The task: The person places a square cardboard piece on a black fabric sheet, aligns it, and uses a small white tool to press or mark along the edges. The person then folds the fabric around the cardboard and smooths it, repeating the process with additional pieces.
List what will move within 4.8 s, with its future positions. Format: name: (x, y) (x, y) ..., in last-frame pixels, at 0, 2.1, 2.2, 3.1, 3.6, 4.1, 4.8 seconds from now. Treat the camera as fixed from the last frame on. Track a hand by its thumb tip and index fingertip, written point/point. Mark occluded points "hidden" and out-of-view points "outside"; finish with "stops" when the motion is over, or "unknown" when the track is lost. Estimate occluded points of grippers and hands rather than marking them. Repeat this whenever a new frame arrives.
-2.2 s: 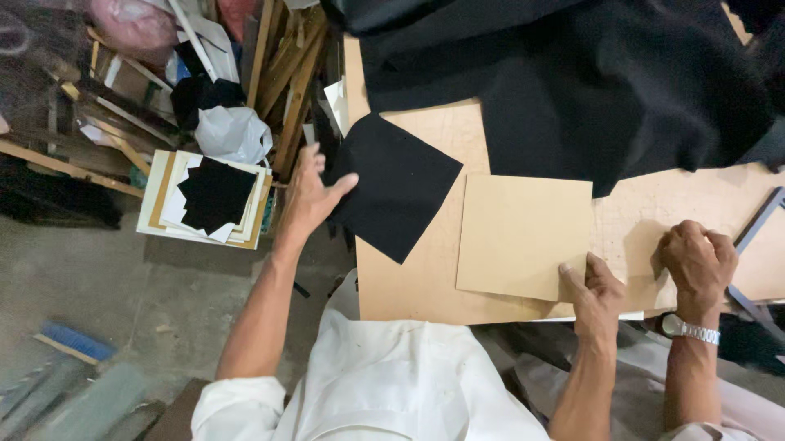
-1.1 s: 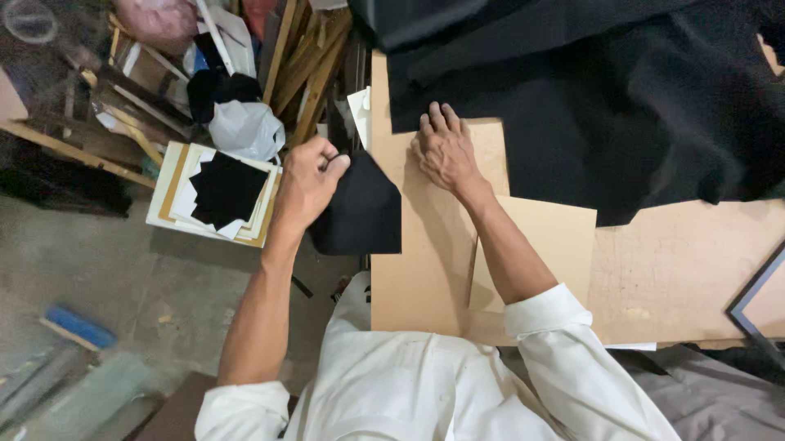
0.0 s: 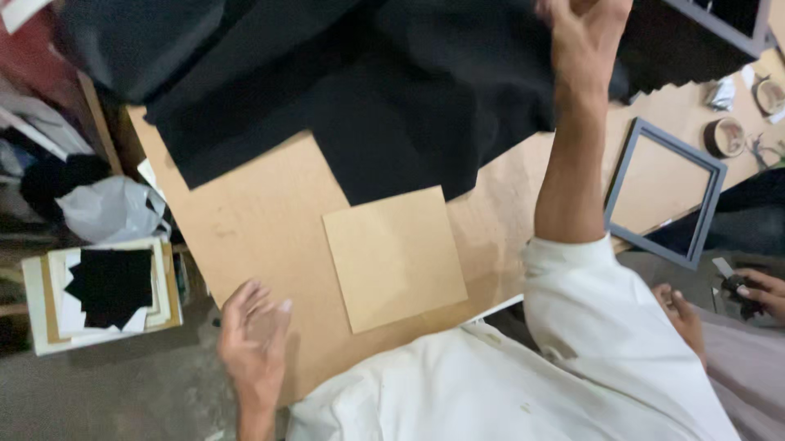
tan square cardboard: (395, 258) (512, 344) (511, 340) (518, 336) (520, 291) (570, 272) (178, 196)
large black fabric sheet: (331, 67) (372, 77) (362, 71) (352, 81) (346, 88) (335, 136) (399, 158)
left hand: (285, 308)/(256, 284) (163, 44)/(77, 17) (170, 53)/(81, 31) unknown
right hand: outside (575, 362)/(580, 358) (574, 357)/(577, 351) (588, 365)/(596, 357) (593, 310)/(603, 303) (630, 300)/(633, 297) (421, 271)/(423, 257)

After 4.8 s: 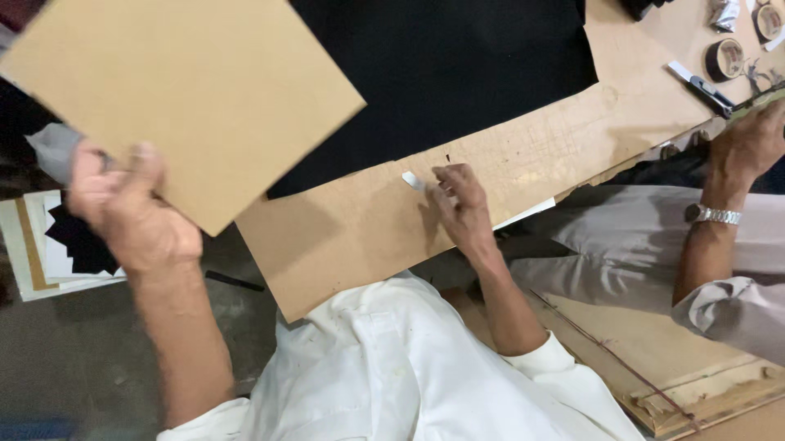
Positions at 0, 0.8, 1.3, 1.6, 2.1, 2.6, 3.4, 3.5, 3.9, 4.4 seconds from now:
tan square cardboard: (184, 80) (5, 133) (326, 18) outside outside (350, 21) (329, 91) (328, 92) (331, 93) (341, 97)
large black fabric sheet: (417, 55) (388, 18) outside outside outside (407, 32) stops
left hand: (160, 146)/(135, 126) (10, 224)/outside (229, 56)/(210, 21) (140, 17)/(133, 6) (226, 12)/outside (289, 57)/(277, 40) (280, 114)/(285, 127) (277, 112)/(280, 123) (278, 121)/(276, 136) (287, 129)/(286, 139)
right hand: (437, 180)/(438, 166) (442, 133)/(453, 92) (489, 76)/(476, 45) (453, 18)/outside (392, 17)/outside (488, 54)/(488, 32) (408, 114)/(407, 90) (407, 116)/(407, 91) (403, 119)/(407, 91) (416, 121)/(416, 97)

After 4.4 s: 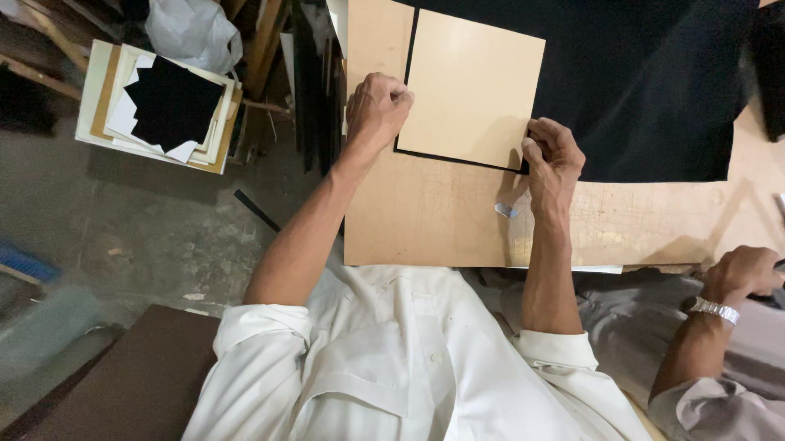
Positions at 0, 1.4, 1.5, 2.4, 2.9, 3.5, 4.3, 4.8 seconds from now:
small white blade: (505, 209) (505, 209) (505, 209) (505, 209) (505, 209) (499, 210) (487, 218) (480, 222)
left hand: (410, 95)/(402, 103) (402, 93)/(400, 98) (398, 95)/(396, 99) (398, 92)/(397, 95) (378, 85)/(379, 76) (473, 141)/(475, 52) (474, 150)/(476, 57) (475, 147)/(476, 57)
right hand: (526, 141)/(536, 121) (523, 145)/(532, 123) (523, 146)/(531, 125) (520, 145)/(529, 123) (552, 169)/(567, 152) (502, 224)/(505, 215) (500, 231)/(488, 206) (493, 239)/(480, 215)

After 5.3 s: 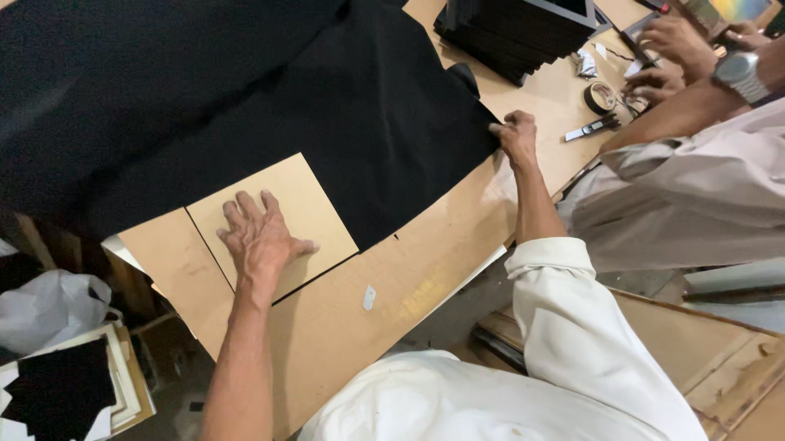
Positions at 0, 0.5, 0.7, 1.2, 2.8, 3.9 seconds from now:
large black fabric sheet: (264, 92) (269, 90) (273, 85) (268, 73) (243, 117) (216, 87)
right hand: (492, 116)/(513, 104) (496, 120)/(500, 117) (468, 106)/(473, 97) (394, 127)/(392, 103) (444, 45)/(478, 27) (314, 108)/(328, 78)

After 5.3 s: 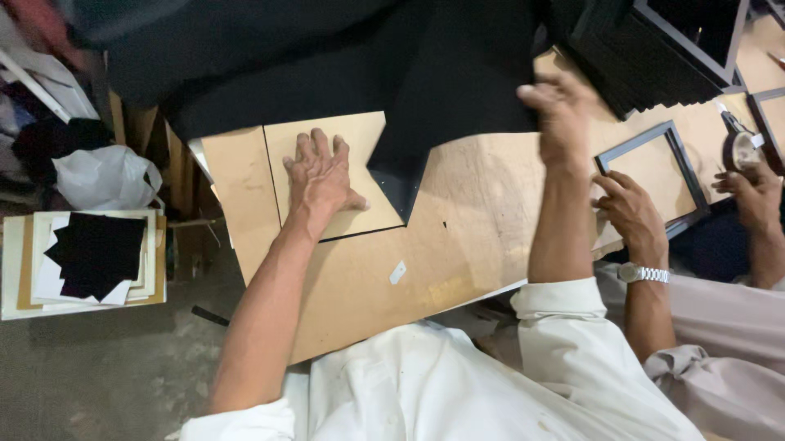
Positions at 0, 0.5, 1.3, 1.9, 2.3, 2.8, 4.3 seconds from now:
large black fabric sheet: (356, 61) (393, 44) stops
small white blade: (397, 272) (397, 272) (344, 187) (298, 113) (279, 120) (274, 119) (388, 113)
left hand: (365, 211)/(337, 137) (364, 212)/(336, 139) (370, 210)/(342, 135) (367, 201)/(341, 135) (368, 190)/(346, 142) (366, 190)/(347, 146) (379, 221)/(344, 144)
right hand: (523, 95)/(533, 80) (610, 121)/(626, 99) (425, 280)/(406, 272) (314, 113)/(306, 110) (288, 118)/(286, 114) (285, 121)/(277, 116) (402, 115)/(397, 116)

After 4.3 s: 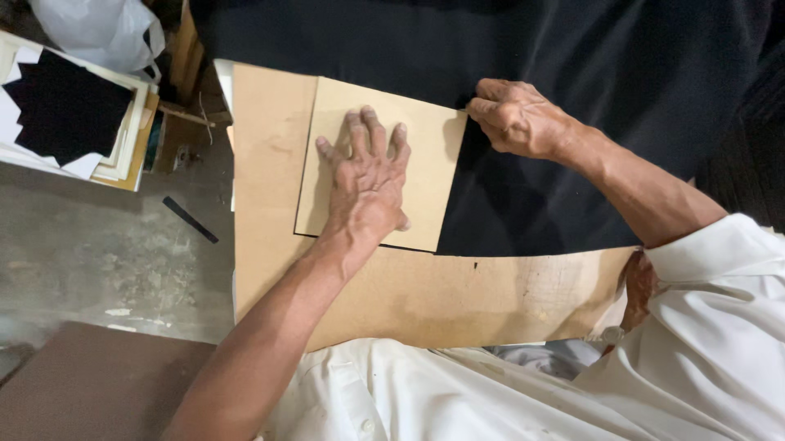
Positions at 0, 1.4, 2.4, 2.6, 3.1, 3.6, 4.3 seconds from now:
large black fabric sheet: (534, 61) (534, 61) (534, 61) (534, 61) (508, 71) outside (497, 93)
small white blade: (466, 109) (473, 121) (415, 295) (421, 294) stops
left hand: (404, 230)/(399, 125) (400, 237)/(438, 136) (399, 235)/(434, 132) (399, 228)/(423, 133) (396, 219)/(406, 137) (396, 215)/(403, 133) (394, 224)/(402, 143)
right hand: (479, 114)/(473, 112) (474, 123)/(476, 119) (423, 298)/(425, 284) (458, 239)/(485, 214) (477, 185)/(508, 169) (578, 63)/(593, 43) (556, 132)/(574, 110)

